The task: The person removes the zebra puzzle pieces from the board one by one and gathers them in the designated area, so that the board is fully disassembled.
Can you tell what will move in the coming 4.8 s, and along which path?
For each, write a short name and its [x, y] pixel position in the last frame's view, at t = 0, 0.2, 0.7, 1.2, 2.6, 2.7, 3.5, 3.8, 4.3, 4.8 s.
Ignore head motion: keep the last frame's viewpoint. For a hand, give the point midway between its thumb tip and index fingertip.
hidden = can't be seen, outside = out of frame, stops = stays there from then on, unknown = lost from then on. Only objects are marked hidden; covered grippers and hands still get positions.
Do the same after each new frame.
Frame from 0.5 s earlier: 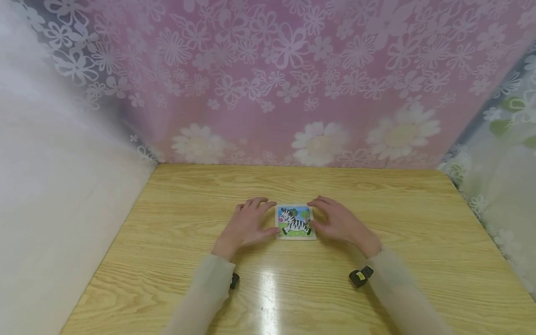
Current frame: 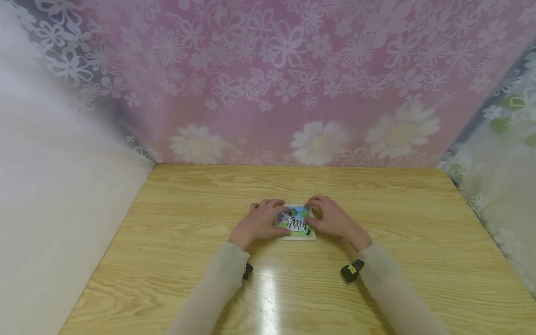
blue sky and green tree corner puzzle piece: [304, 211] [304, 211] [304, 211] [304, 211] [304, 211] [303, 211] [305, 208] [319, 206] [340, 205] [347, 203]
right hand: [309, 214] [310, 215] [311, 215] [311, 215] [310, 213] [310, 212] [313, 208] [327, 205] [347, 203] [354, 203]

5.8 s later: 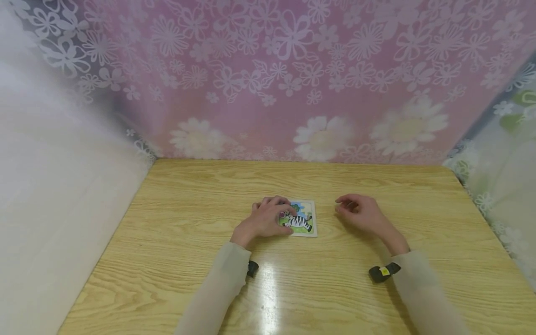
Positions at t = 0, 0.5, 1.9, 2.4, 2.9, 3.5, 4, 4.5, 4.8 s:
zebra rump and tail puzzle piece: [307, 217] [307, 217] [307, 216] [308, 216] [307, 215] [308, 211] [340, 205] [362, 202] [365, 202]
right hand: [341, 207] [319, 214] [315, 216] [315, 216] [313, 214] [316, 211] [349, 202] [372, 199] [374, 199]

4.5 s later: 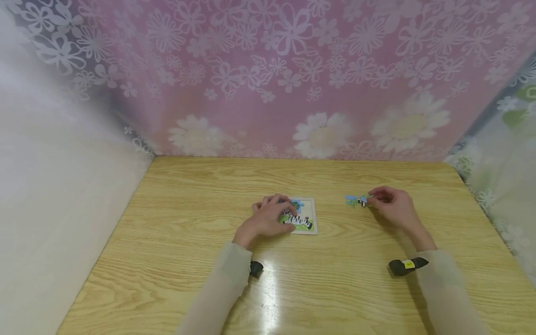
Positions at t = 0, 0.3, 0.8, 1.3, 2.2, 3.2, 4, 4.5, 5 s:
zebra hind leg corner puzzle piece: [308, 224] [308, 224] [308, 224] [308, 224] [309, 223] [309, 221] [312, 220] [330, 216] [348, 211]
right hand: [373, 197] [374, 197] [372, 197] [341, 208] [312, 223] [313, 223] [319, 217] [336, 211] [355, 207]

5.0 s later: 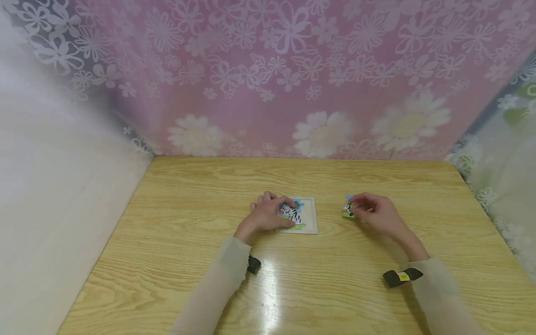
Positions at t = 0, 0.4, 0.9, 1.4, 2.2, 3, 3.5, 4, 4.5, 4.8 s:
zebra hind leg corner puzzle piece: [348, 210] [365, 205] [378, 201] stops
left hand: [301, 215] [301, 215] [301, 214] [301, 215] [301, 214] [296, 207] stops
right hand: [355, 206] [370, 200] [386, 195] [390, 194] [387, 195] [365, 193] [338, 198] [315, 202] [308, 205] [308, 205]

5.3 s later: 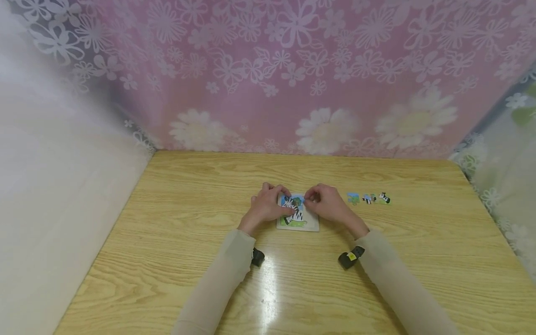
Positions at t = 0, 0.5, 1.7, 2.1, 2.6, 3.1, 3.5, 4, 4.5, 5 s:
dark tree and sky puzzle piece: [297, 200] [297, 199] [326, 203] [342, 206] [354, 212] stops
left hand: [298, 203] [298, 203] [297, 210] stops
right hand: [310, 201] [308, 199] [338, 202] [354, 206] [366, 211] [367, 211] [369, 211] [352, 208] [329, 207] [313, 209]

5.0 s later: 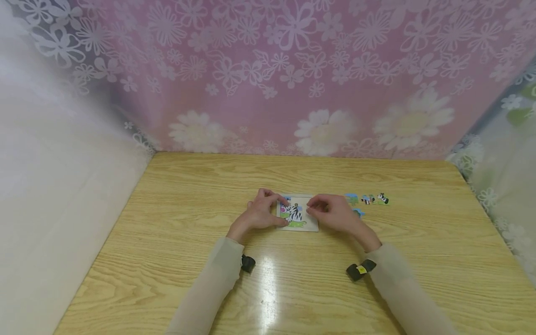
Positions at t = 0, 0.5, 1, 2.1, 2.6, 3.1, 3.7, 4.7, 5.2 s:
striped zebra torso puzzle piece: [296, 210] [296, 210] [295, 211] [296, 210] [301, 207] [315, 209] [344, 208] [374, 214] [373, 213]
right hand: [312, 209] [305, 211] [304, 212] [305, 210] [310, 207] [323, 207] [352, 206] [382, 210] [381, 209]

